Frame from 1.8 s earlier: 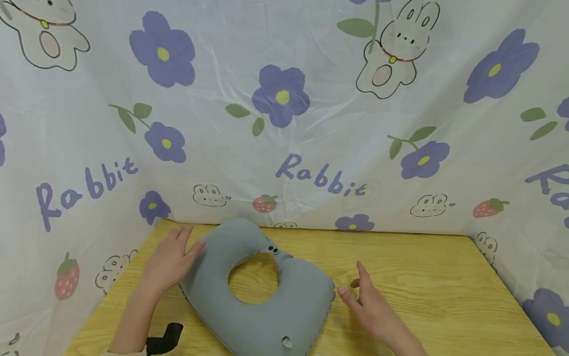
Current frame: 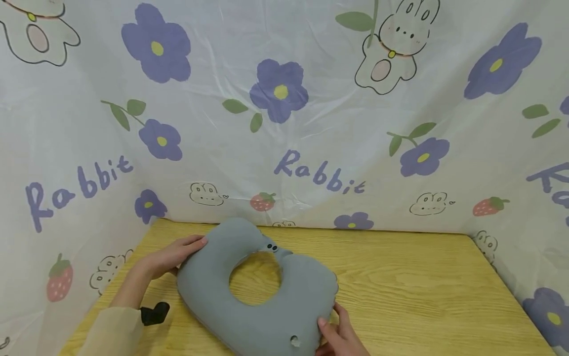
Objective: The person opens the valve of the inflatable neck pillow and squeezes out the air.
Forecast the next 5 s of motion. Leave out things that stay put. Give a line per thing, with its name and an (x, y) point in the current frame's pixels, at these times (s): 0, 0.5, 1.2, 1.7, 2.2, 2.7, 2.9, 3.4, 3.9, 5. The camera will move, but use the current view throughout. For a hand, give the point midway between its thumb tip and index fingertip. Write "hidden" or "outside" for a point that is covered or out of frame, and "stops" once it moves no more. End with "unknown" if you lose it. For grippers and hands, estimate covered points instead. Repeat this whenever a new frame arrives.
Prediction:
gray inflatable neck pillow: (257, 289) (264, 288) (289, 281) (303, 278) (316, 276) stops
left hand: (200, 238) (206, 245) (220, 257) (232, 259) (243, 260) (240, 255) (237, 250) (236, 236) (263, 257) unknown
right hand: (319, 307) (328, 295) (352, 271) (365, 263) (375, 259) (383, 259) (390, 255) (380, 261) (374, 279) (380, 275)

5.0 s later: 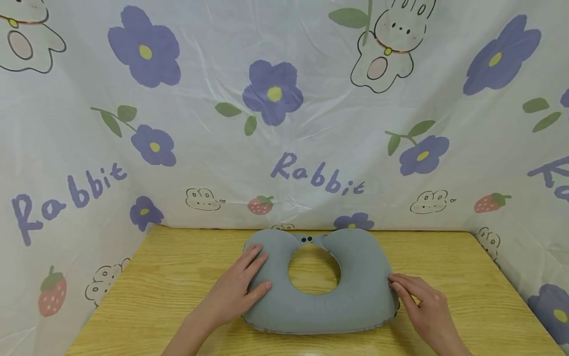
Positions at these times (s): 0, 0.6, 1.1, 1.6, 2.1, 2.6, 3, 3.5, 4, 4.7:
right hand: (382, 278) (383, 277) (384, 274) (384, 272) (368, 253) (344, 243) (333, 234) (333, 237) (331, 237) (331, 241)

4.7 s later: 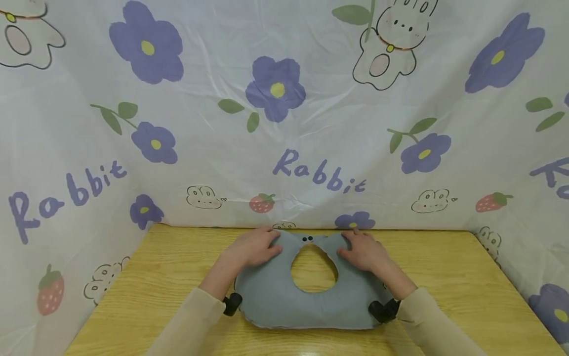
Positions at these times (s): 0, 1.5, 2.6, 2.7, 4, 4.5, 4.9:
left hand: (274, 239) (271, 250) (264, 248) (264, 248) (265, 260) (263, 259) (265, 264)
right hand: (332, 240) (342, 251) (350, 249) (349, 249) unknown

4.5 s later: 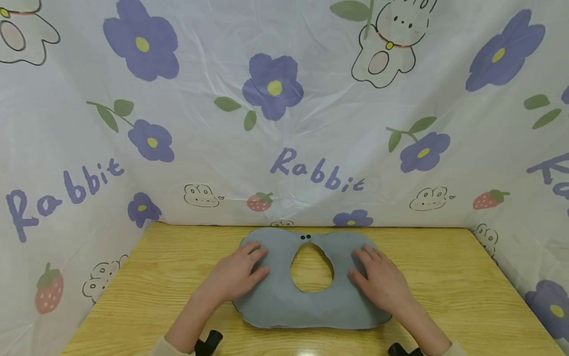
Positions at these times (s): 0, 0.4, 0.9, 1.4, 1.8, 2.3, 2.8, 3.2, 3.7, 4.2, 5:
left hand: (261, 258) (263, 263) (262, 271) (263, 272) (263, 272) (264, 278) unknown
right hand: (343, 260) (342, 265) (342, 271) (342, 272) (343, 269) (343, 274) (344, 279) unknown

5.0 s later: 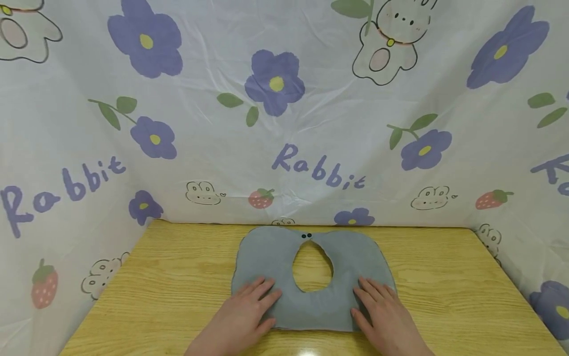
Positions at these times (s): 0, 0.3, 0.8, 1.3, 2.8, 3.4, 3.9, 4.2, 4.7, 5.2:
left hand: (271, 304) (276, 304) (294, 313) (296, 321) (270, 232) (274, 235) (273, 234) (272, 233) (266, 244) (267, 248)
right hand: (342, 297) (340, 295) (318, 305) (313, 313) (331, 236) (329, 239) (329, 240) (332, 238) (332, 248) (333, 252)

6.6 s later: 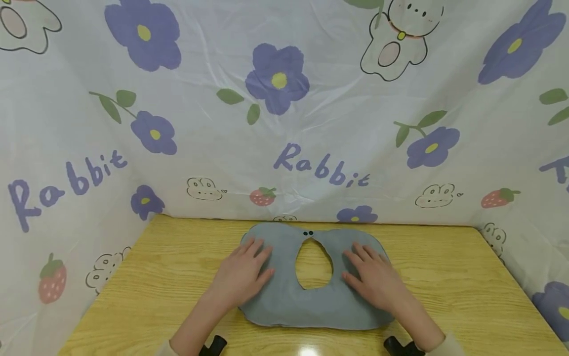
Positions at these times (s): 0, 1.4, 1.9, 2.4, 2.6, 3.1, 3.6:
left hand: (265, 258) (269, 271) unknown
right hand: (335, 261) (336, 273) (341, 276) (340, 277) (340, 277) (338, 289) unknown

